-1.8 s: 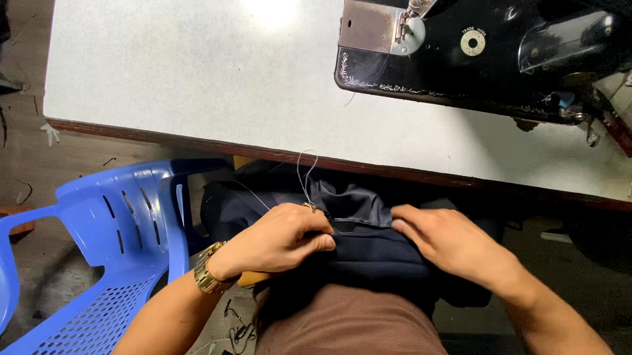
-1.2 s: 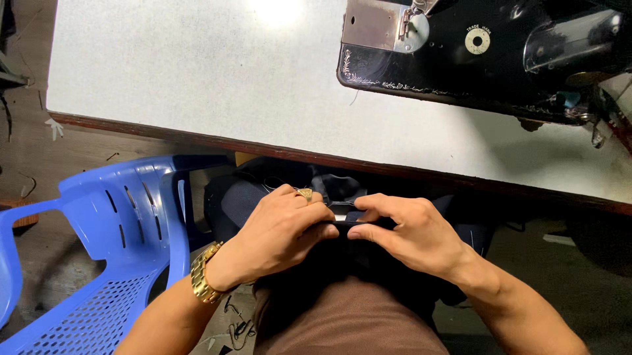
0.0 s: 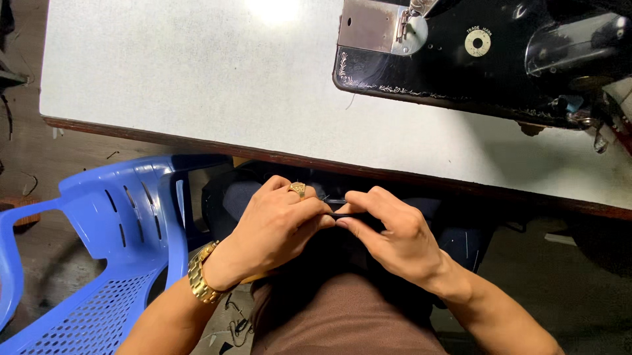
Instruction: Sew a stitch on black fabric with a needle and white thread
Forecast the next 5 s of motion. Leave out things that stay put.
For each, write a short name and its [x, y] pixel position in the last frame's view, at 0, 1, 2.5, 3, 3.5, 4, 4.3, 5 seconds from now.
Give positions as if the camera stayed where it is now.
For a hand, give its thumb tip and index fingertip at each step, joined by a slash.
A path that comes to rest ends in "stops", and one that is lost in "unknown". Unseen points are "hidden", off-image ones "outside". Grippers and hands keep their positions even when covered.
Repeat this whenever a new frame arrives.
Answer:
needle with white thread: [326, 198] [319, 194] [320, 197] [322, 186] [324, 205] [330, 203] [340, 199] [335, 199]
left hand: [330, 218]/[327, 216] [325, 216]/[326, 210] [329, 216]/[326, 217] [326, 208]/[332, 201] [308, 204]/[320, 196] [315, 201]/[324, 206] [325, 197]/[334, 201] [315, 195]/[329, 199]
right hand: [343, 221]/[339, 202] [343, 217]/[337, 199] [343, 220]/[341, 197] [346, 217]/[348, 197] [350, 205]/[357, 189] [350, 207]/[355, 200] [348, 206]/[352, 203] [353, 206]/[358, 197]

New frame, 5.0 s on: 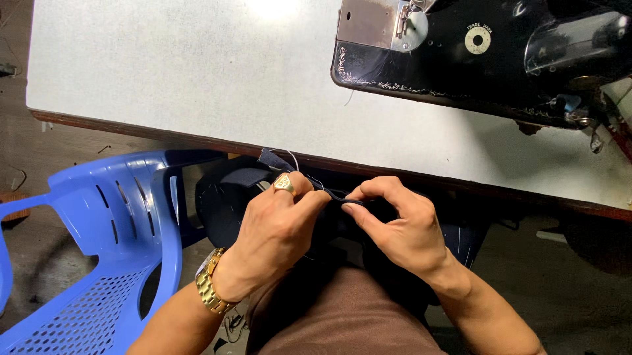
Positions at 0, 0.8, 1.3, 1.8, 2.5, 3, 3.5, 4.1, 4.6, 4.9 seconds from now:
black fabric garment: [334, 217] [336, 222] [334, 229] [313, 193] [321, 214] [320, 218] [345, 235] [352, 230] [360, 234] [336, 234]
needle with white thread: [332, 196] [332, 205] [334, 214] [337, 211] [90, 292] [36, 163] [345, 185] [311, 174] stops
left hand: [311, 193]/[326, 197] [317, 200]/[327, 212] [321, 211]/[322, 221] [333, 223]/[339, 220] [9, 332]/[56, 335] outside/[27, 259] [354, 210]/[349, 197] [330, 217]/[313, 218] [335, 217]/[321, 223] [325, 220]/[312, 222]
right hand: [350, 203]/[355, 195] [356, 216]/[349, 208] [346, 220]/[342, 215] [349, 216]/[354, 210] [359, 193]/[363, 198] [351, 206]/[347, 199] [356, 213]/[351, 203] [397, 232]/[399, 215] [421, 224]/[410, 209] [346, 232]/[345, 217]

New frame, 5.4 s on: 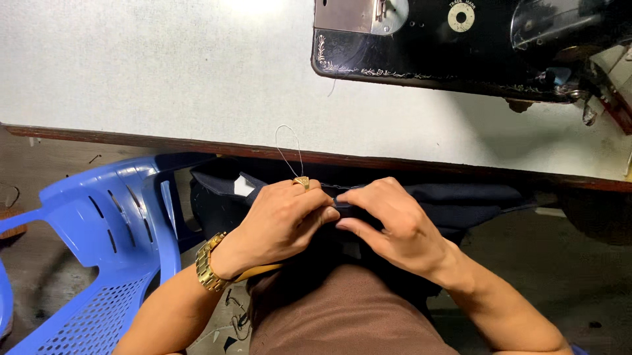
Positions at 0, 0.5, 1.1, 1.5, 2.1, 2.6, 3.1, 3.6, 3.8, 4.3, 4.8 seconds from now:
needle with white thread: [300, 170] [302, 167] [302, 165] [300, 167] [299, 167] [301, 169] [332, 187] [330, 191] [323, 182] [333, 189] [331, 187]
left hand: [336, 211]/[329, 214] [339, 213]/[336, 212] [333, 213]/[331, 209] [329, 202]/[328, 205] [329, 208]/[327, 209] [334, 204]/[331, 207] [333, 206]/[334, 203] [334, 209]/[333, 203] [328, 216]/[326, 195] [334, 205]/[336, 203] [336, 197]/[337, 199]
right hand: [340, 217]/[336, 197] [350, 214]/[341, 192] [347, 210]/[344, 188] [341, 209]/[337, 187] [345, 206]/[340, 190] [346, 208]/[349, 189] [350, 210]/[353, 186] [351, 208]/[354, 183] [354, 208]/[357, 184] [351, 206]/[353, 174] [355, 205]/[355, 180]

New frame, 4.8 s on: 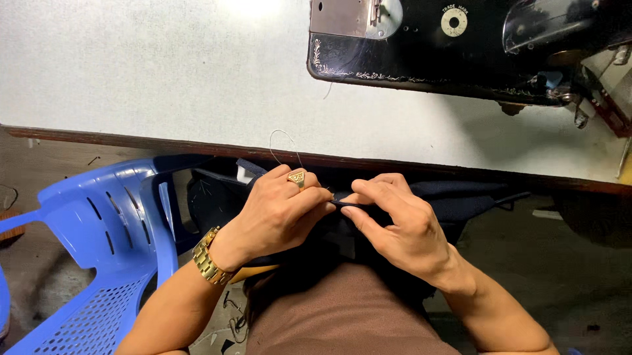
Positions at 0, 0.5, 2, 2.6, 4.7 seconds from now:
black fabric garment: [338, 225] [327, 219] [331, 218] [330, 218] [328, 214]
needle with white thread: [326, 189] [314, 197] [340, 191] [329, 194] [45, 249]
left hand: [331, 199]/[331, 201] [287, 191]/[311, 178] [318, 190]/[333, 190] [313, 189]/[321, 198] [28, 284]/outside
right hand: [350, 207]/[349, 182] [346, 205]/[350, 181] [344, 199]/[347, 186] [347, 209]/[354, 177] [356, 190]/[359, 188]

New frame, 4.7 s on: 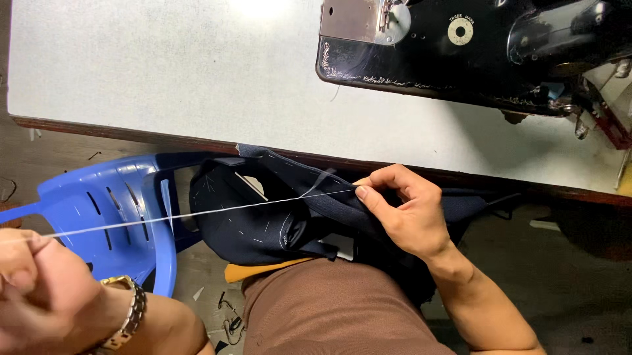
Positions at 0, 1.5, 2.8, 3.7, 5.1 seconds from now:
needle with white thread: [47, 237] hidden hidden hidden [324, 200]
left hand: [29, 271]/outside [296, 212]/[292, 197] [323, 211]/[321, 206] [319, 202]/[320, 205] [340, 241]/[313, 197]
right hand: [359, 189]/[362, 187] [383, 194]/[362, 189] [341, 209]/[332, 191] [336, 204]/[333, 184] [345, 201]/[347, 186]

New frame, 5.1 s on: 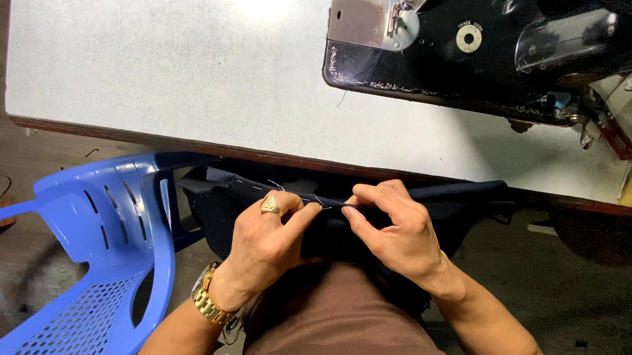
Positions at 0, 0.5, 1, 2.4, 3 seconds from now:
black fabric garment: [334, 222] [336, 226] [338, 225] [339, 239] [316, 198]
needle with white thread: [327, 208] [343, 201] [336, 202] [334, 219] [353, 213]
left hand: [342, 250]/[316, 205] [320, 204]/[334, 204] [316, 200]/[329, 205] [324, 215]/[329, 222] [341, 233]/[351, 234]
right hand: [347, 209]/[350, 194] [346, 211]/[344, 204] [359, 207]/[358, 198] [344, 228]/[344, 218] [350, 222]/[358, 212]

